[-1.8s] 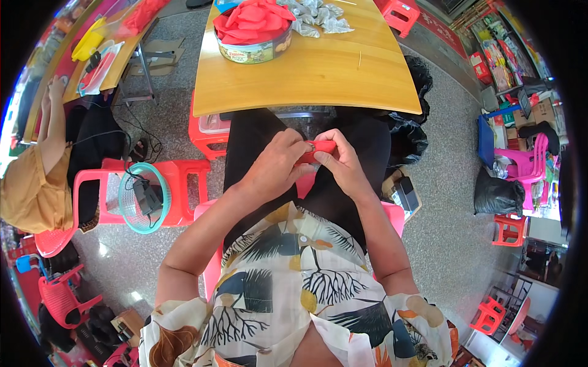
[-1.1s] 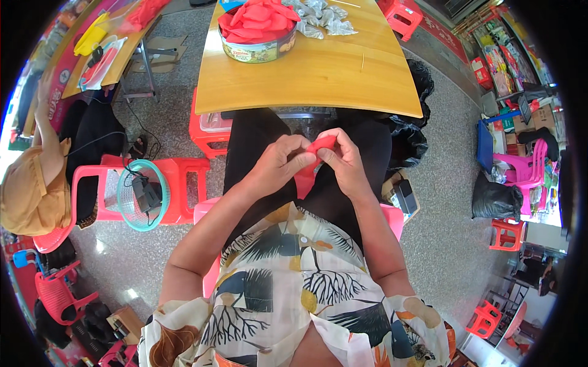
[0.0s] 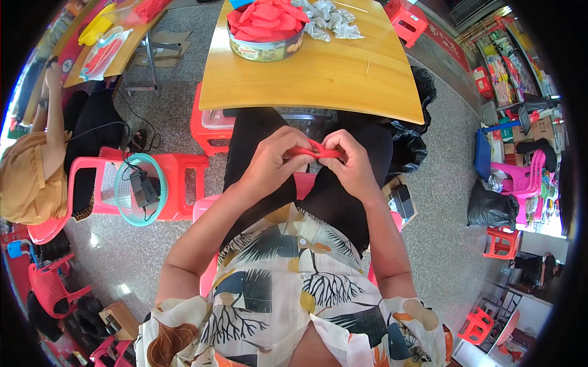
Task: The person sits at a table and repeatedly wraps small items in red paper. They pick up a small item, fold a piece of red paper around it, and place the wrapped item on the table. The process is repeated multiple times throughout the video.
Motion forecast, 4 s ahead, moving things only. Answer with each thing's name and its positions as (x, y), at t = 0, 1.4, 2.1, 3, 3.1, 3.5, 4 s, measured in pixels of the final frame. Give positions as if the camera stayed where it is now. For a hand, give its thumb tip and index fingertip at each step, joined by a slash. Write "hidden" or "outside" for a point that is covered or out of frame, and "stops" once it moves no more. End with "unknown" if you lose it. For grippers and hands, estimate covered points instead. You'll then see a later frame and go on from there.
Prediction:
red paper pouch: (314, 151) (305, 158) (344, 72) (310, 132) (316, 132) (332, 145) (332, 141)
left hand: (308, 160)/(304, 153) (303, 156)/(298, 150) (271, 136)/(275, 131) (301, 130)/(302, 120) (308, 128)/(308, 117) (315, 129)/(315, 114) (329, 152)/(329, 134)
right hand: (324, 162)/(328, 151) (322, 152)/(319, 149) (336, 73)/(334, 69) (323, 131)/(320, 129) (330, 132)/(325, 131) (335, 142)/(341, 138) (342, 144)/(344, 129)

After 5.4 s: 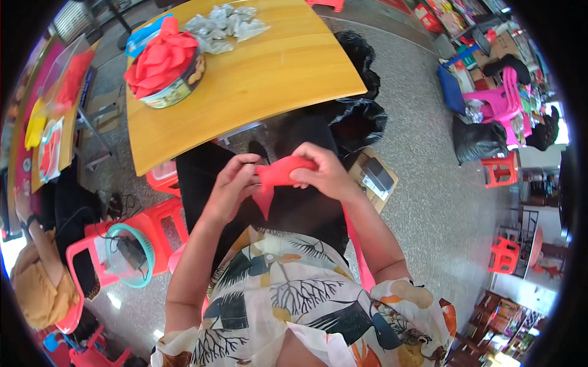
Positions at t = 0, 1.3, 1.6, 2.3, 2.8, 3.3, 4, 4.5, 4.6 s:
small clear plastic sachet: (217, 46) (222, 43) (226, 41) (221, 100) (214, 107) (220, 97) (217, 101) (208, 94) (211, 97)
left hand: (247, 166)/(253, 158) (232, 188)/(234, 176) (232, 190)/(234, 178) (217, 108)/(216, 104) (206, 103)/(206, 103) (211, 105)/(205, 104) (201, 101)/(205, 102) stops
right hand: (295, 169)/(294, 161) (229, 55)/(226, 43) (236, 42)/(238, 42) (230, 92)/(231, 83) (230, 98)/(228, 93) (240, 91)/(234, 80) (241, 91)/(241, 81) (225, 82)/(229, 80) (225, 81)/(228, 79)

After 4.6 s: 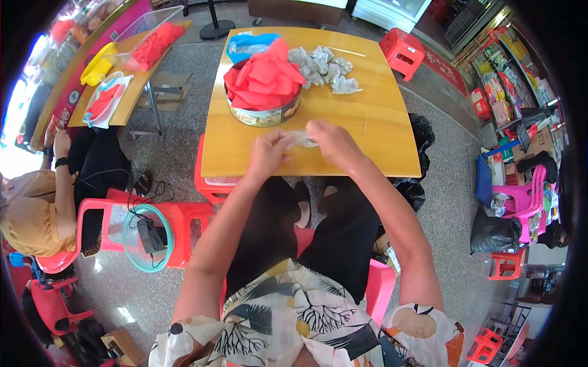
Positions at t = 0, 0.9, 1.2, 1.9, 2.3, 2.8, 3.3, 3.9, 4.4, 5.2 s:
small clear plastic sachet: (301, 139) (300, 136) (306, 152) (309, 130) (306, 154) (295, 148) (306, 149) (310, 152) (336, 159) (329, 174)
left hand: (288, 137)/(292, 141) (282, 134)/(284, 138) (286, 136)/(287, 141) (284, 120)/(285, 124) (285, 150)/(283, 154) (274, 147)/(272, 144) (299, 162)/(302, 145) (306, 161)/(306, 156) (280, 114)/(278, 98) (285, 69)/(296, 65)
right hand: (317, 130)/(320, 129) (322, 134)/(327, 136) (320, 136)/(325, 137) (334, 109)/(335, 115) (330, 142)/(332, 149) (316, 135)/(318, 136) (309, 142)/(312, 134) (317, 149)/(317, 145) (345, 149)/(338, 146) (342, 163)/(335, 161)

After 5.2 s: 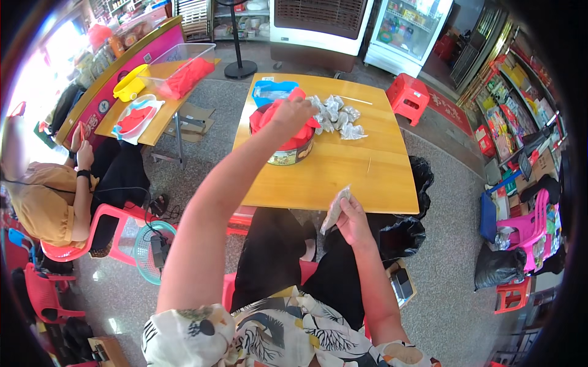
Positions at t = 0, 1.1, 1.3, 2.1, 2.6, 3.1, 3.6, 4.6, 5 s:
small clear plastic sachet: (335, 209) (309, 223) (297, 232) (322, 234) stops
red paper pouch: (308, 120) (295, 210) (309, 213) (294, 209) (305, 213) (307, 219) (311, 225) (304, 231) (304, 234)
left hand: (303, 116)/(313, 113) (294, 218)/(291, 204) (296, 207)/(297, 198) (288, 201)/(294, 199) (299, 218)/(296, 204) (302, 230)/(303, 221) (302, 228)/(302, 224) (303, 229)/(302, 229) (298, 233)/(300, 233)
right hand: (347, 200)/(341, 198) (314, 223)/(316, 216) (305, 231)/(306, 226) (318, 231)/(316, 221) (314, 225)/(307, 215) (312, 229)/(304, 224) (317, 227)/(309, 223) stops

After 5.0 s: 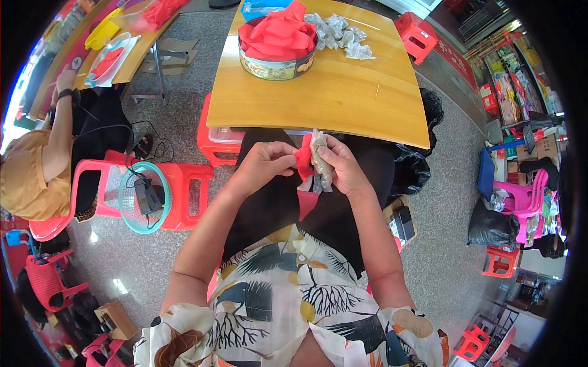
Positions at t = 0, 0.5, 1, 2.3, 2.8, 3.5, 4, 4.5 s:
small clear plastic sachet: (322, 161) (307, 173) (321, 165) (326, 175) (322, 176) (325, 165) (321, 179) (323, 172)
red paper pouch: (304, 157) (310, 139) (307, 142) (319, 147) (314, 148) (315, 146) (313, 147) (318, 146)
left hand: (297, 156)/(299, 157) (298, 151)/(295, 147) (300, 154)/(302, 149) (306, 161)/(305, 160) (302, 163)/(301, 161) (312, 161)/(309, 162) (312, 157)/(310, 158) (311, 154)/(311, 155)
right hand: (319, 147)/(311, 145) (305, 171)/(304, 158) (315, 161)/(317, 153) (319, 169)/(322, 160) (317, 171)/(319, 161) (322, 163)/(325, 153) (321, 165)/(320, 143) (325, 162)/(325, 155)

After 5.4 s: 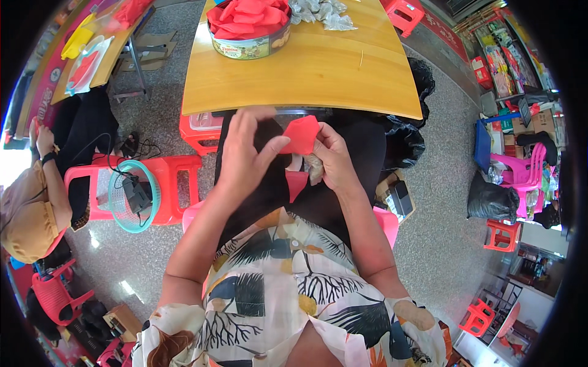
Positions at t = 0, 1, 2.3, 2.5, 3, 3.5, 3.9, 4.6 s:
small clear plastic sachet: (313, 168) (305, 184) (310, 176) (307, 181) (308, 186) (315, 174) (305, 163) (299, 172)
red paper pouch: (300, 136) (295, 152) (299, 155) (298, 158) (295, 161) (292, 159) (286, 160) (278, 179)
left hand: (282, 137)/(276, 123) (298, 161)/(295, 149) (294, 153)/(293, 146) (301, 165)/(295, 153) (296, 162)/(296, 156) (295, 152)/(296, 143) (286, 156)/(298, 150) (282, 169)/(295, 167)
right hand: (305, 138)/(301, 132) (304, 160)/(300, 162) (301, 146)/(303, 144) (299, 150)/(300, 147) (298, 158)/(299, 159) (300, 154)/(297, 144) (310, 179)/(292, 142) (291, 172)/(290, 159)

